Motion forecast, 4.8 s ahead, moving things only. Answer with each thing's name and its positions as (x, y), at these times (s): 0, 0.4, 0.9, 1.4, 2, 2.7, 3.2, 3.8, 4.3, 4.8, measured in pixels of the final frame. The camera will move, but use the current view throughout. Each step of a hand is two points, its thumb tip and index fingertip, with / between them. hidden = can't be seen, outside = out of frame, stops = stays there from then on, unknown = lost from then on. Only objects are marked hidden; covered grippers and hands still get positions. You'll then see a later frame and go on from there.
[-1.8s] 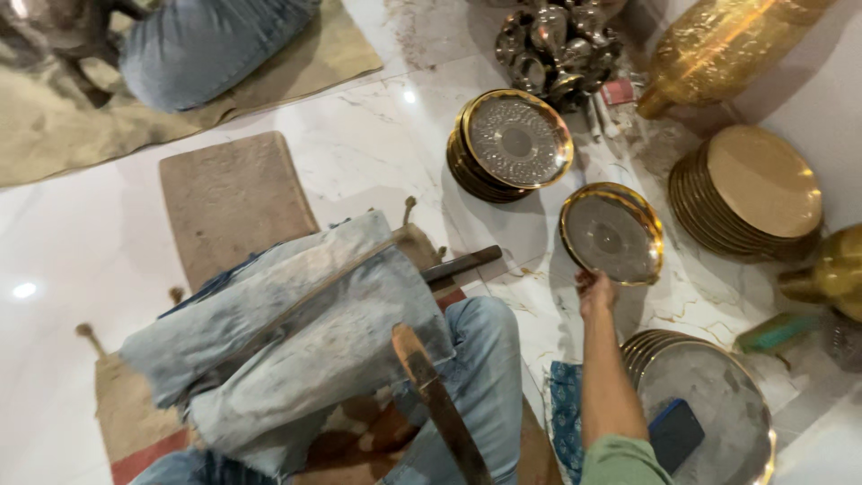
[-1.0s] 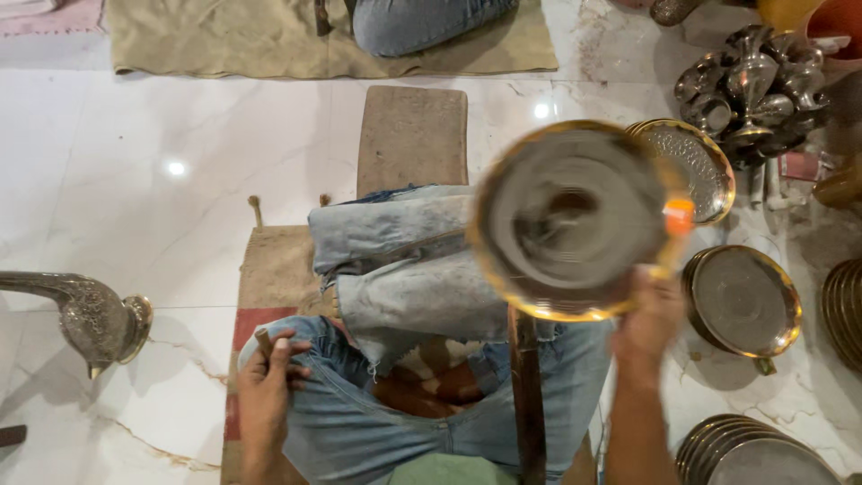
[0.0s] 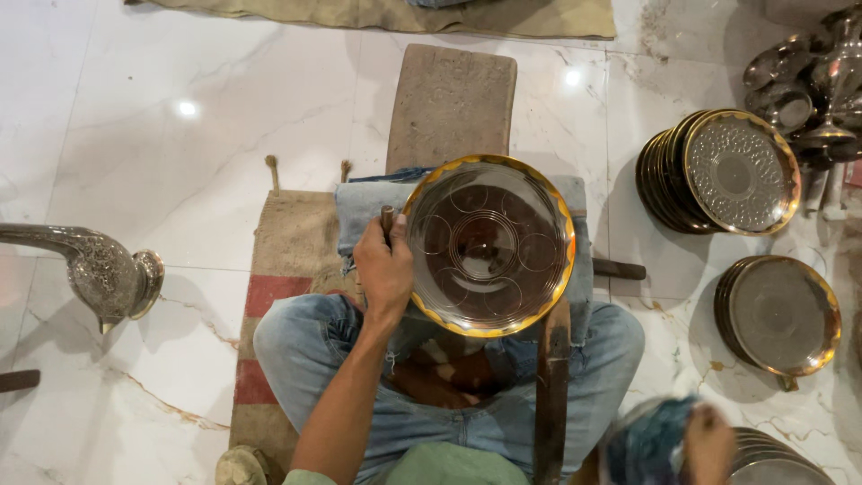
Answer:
blue patterned rag: (649, 442) (711, 245) (533, 232) (489, 213) (467, 188) (428, 201) (452, 281) (531, 341) (648, 438) (648, 438)
small metal chisel: (388, 224) (387, 226) (400, 226) (405, 225) (406, 230) (393, 230) (390, 230) (378, 229) (374, 258) (474, 252)
long wooden mallet stick: (552, 393) (552, 393) (552, 393) (552, 393) (552, 393) (552, 393) (552, 393) (552, 393) (552, 393) (589, 379)
left hand: (400, 213)/(395, 225) (402, 215)/(398, 224) (411, 217)/(407, 225) (415, 220)/(409, 228) (417, 221)/(414, 228) (404, 222)/(402, 217) (404, 218)/(400, 228) (392, 217)/(389, 225) (391, 259)/(375, 258) (486, 274)/(483, 246)
right hand: (690, 374)/(691, 387) (711, 258)/(739, 229) (530, 252)/(516, 231) (497, 262)/(511, 238) (448, 225)/(467, 165) (419, 243)/(396, 202) (434, 339)/(423, 300) (513, 359)/(504, 341) (589, 424)/(608, 392) (549, 407)/(591, 369)

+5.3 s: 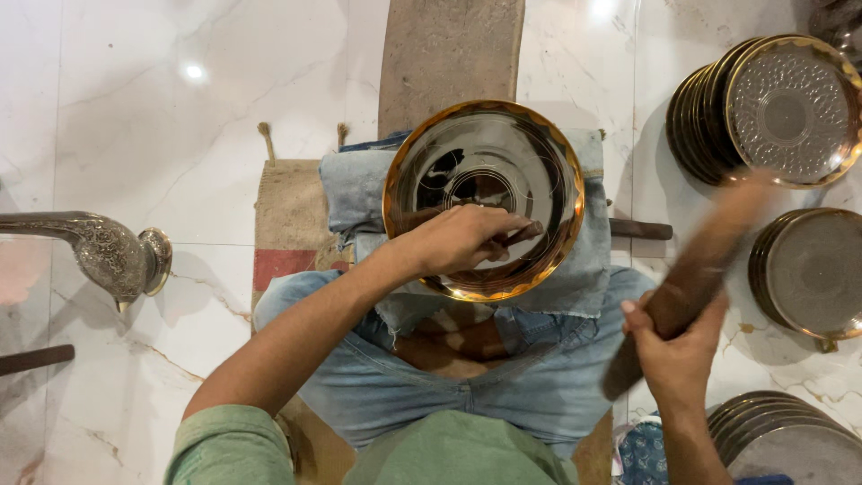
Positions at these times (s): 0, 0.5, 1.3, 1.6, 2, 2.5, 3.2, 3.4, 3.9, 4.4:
small metal chisel: (520, 234) (451, 238) (510, 239) (526, 221) (536, 244) (524, 232) (444, 239) (445, 246) (436, 235) (461, 220)
long wooden mallet stick: (687, 286) (653, 247) (637, 283) (667, 355) (629, 315) (642, 272) (608, 219) (612, 228) (533, 178) (617, 207)
left hand: (502, 258)/(533, 225) (471, 243)/(457, 226) (503, 255)/(523, 226) (510, 245)/(538, 209) (506, 260)/(546, 238) (504, 249)/(537, 223) (463, 236)/(448, 235) (466, 237)/(449, 234) (461, 234)/(442, 226) (478, 234)/(468, 218)
right hand: (629, 302)/(692, 267) (611, 250)/(532, 195) (621, 302)/(657, 236) (613, 346)/(675, 338) (596, 347)/(665, 304) (610, 300)/(670, 249) (585, 225)/(486, 172) (593, 231)/(493, 177) (536, 212)/(505, 111) (606, 218)/(534, 155)

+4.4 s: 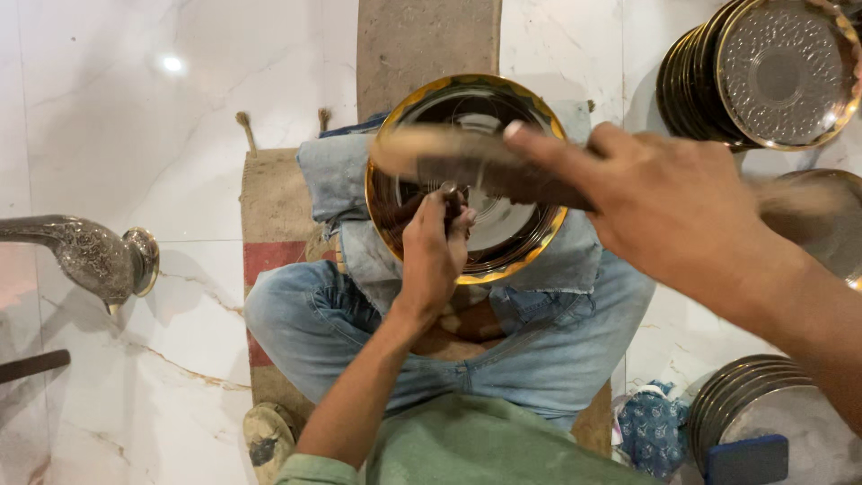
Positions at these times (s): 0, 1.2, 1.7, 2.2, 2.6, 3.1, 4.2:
small metal chisel: (451, 202) (512, 210) (510, 215) (435, 230) (440, 216) (446, 210) (527, 214)
long wooden mallet stick: (599, 178) (657, 260) (634, 239) (607, 187) (631, 187) (560, 164) (621, 332)
left hand: (469, 215)/(458, 199) (497, 237)/(523, 200) (496, 242)/(519, 208) (454, 229)/(437, 212) (460, 224)/(442, 210) (467, 223)/(452, 203) (514, 242)/(547, 211)
right hand: (597, 192)/(520, 129) (615, 287)/(693, 236) (603, 271)/(653, 207) (572, 195)/(483, 143) (605, 198)/(525, 142) (553, 192)/(524, 91) (574, 344)/(640, 317)

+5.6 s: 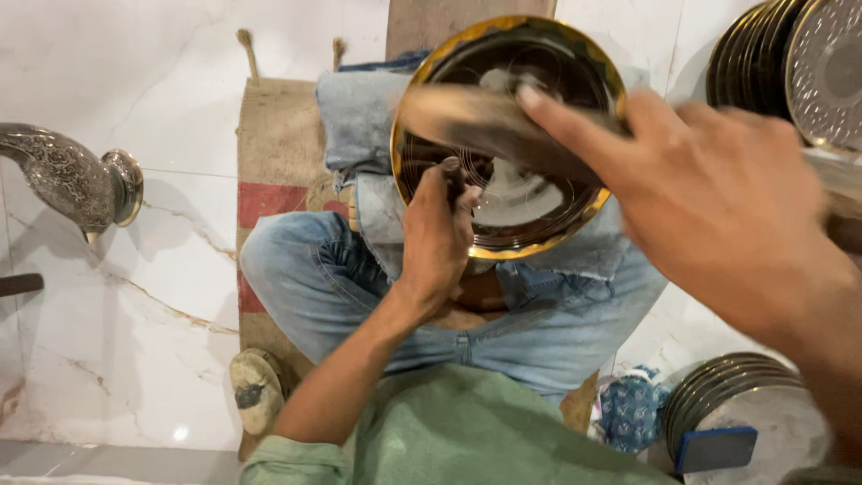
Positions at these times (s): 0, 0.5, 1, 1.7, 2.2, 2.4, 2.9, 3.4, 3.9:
small metal chisel: (453, 176) (448, 188) (448, 188) (519, 174) (549, 228) (545, 225) (303, 183) (361, 139) (387, 183)
long wooden mallet stick: (633, 159) (610, 160) (580, 114) (670, 192) (595, 295) (590, 302) (584, 312) (594, 303) (570, 228)
left hand: (473, 190)/(459, 172) (479, 192)/(454, 179) (475, 190)/(457, 182) (514, 196)/(527, 166) (526, 237)/(561, 225) (526, 229)/(565, 216) (337, 188)/(317, 166) (382, 143)/(362, 126) (396, 184)/(389, 171)
right hand: (628, 173)/(538, 98) (627, 194)/(562, 105) (566, 171)/(593, 6) (662, 231)/(675, 152) (581, 300)/(626, 280) (575, 315)/(628, 288) (546, 314)/(594, 287) (556, 302)/(586, 287) (534, 238)/(566, 216)

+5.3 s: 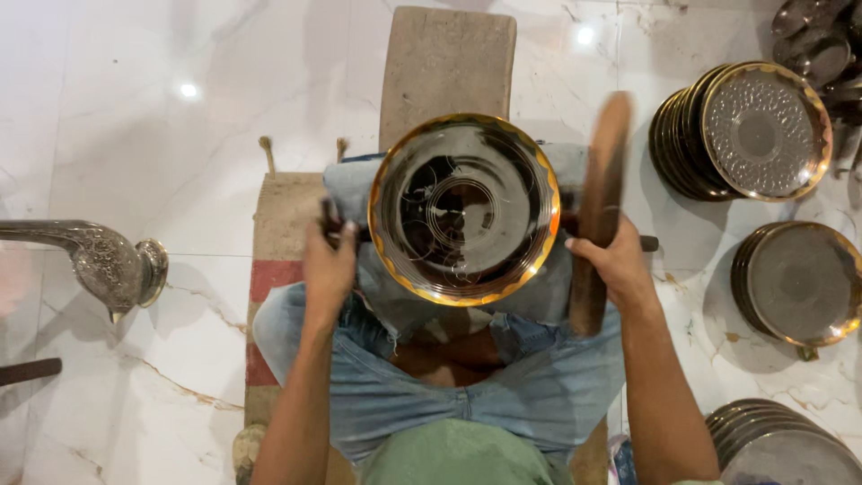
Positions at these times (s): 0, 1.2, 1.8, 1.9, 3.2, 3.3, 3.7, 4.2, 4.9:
small metal chisel: (330, 220) (460, 205) (517, 219) (517, 218) (527, 236) (528, 237) (510, 221) (445, 222) (500, 222)
long wooden mallet stick: (599, 216) (634, 323) (673, 272) (662, 262) (607, 312) (649, 311) (611, 261) (631, 209) (629, 230)
left hand: (354, 216)/(339, 215) (475, 223)/(471, 195) (496, 243)/(526, 212) (495, 244)/(524, 213) (499, 256)/(537, 229) (500, 256)/(540, 231) (493, 244)/(521, 216) (463, 229)/(445, 204) (480, 243)/(508, 212)
right hand: (564, 242)/(572, 210) (587, 344)/(647, 311) (596, 295)/(677, 243) (594, 288)/(668, 232) (574, 334)/(638, 292) (587, 319)/(669, 288) (588, 288)/(625, 222) (582, 215)/(504, 162) (606, 266)/(626, 200)

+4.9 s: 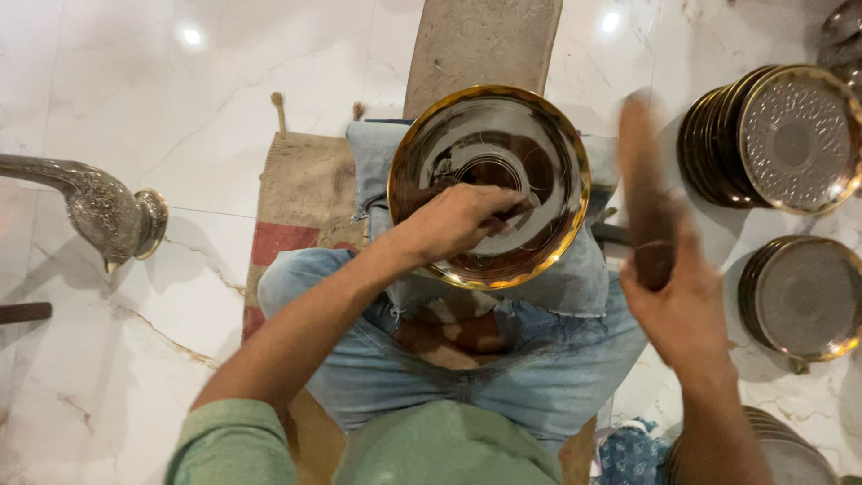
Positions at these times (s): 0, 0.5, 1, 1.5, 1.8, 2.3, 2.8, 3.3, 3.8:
small metal chisel: (517, 207) (531, 201) (536, 226) (519, 206) (480, 193) (448, 204) (505, 206) (516, 206) (518, 208)
long wooden mallet stick: (651, 229) (619, 327) (700, 304) (625, 246) (608, 194) (616, 209) (636, 227) (612, 320) (665, 246)
left hand: (494, 227)/(527, 198) (518, 228)/(549, 197) (509, 240)/(552, 220) (502, 229)/(526, 196) (486, 217)/(483, 185) (466, 214)/(450, 205) (496, 229)/(512, 198) (510, 233)/(536, 204) (495, 231)/(528, 199)
right hand: (620, 263)/(652, 198) (582, 342)/(647, 306) (606, 305)/(686, 283) (617, 279)/(641, 215) (609, 225)/(600, 134) (596, 220)/(527, 149) (616, 265)/(652, 188) (581, 330)/(639, 288) (615, 270)/(678, 234)

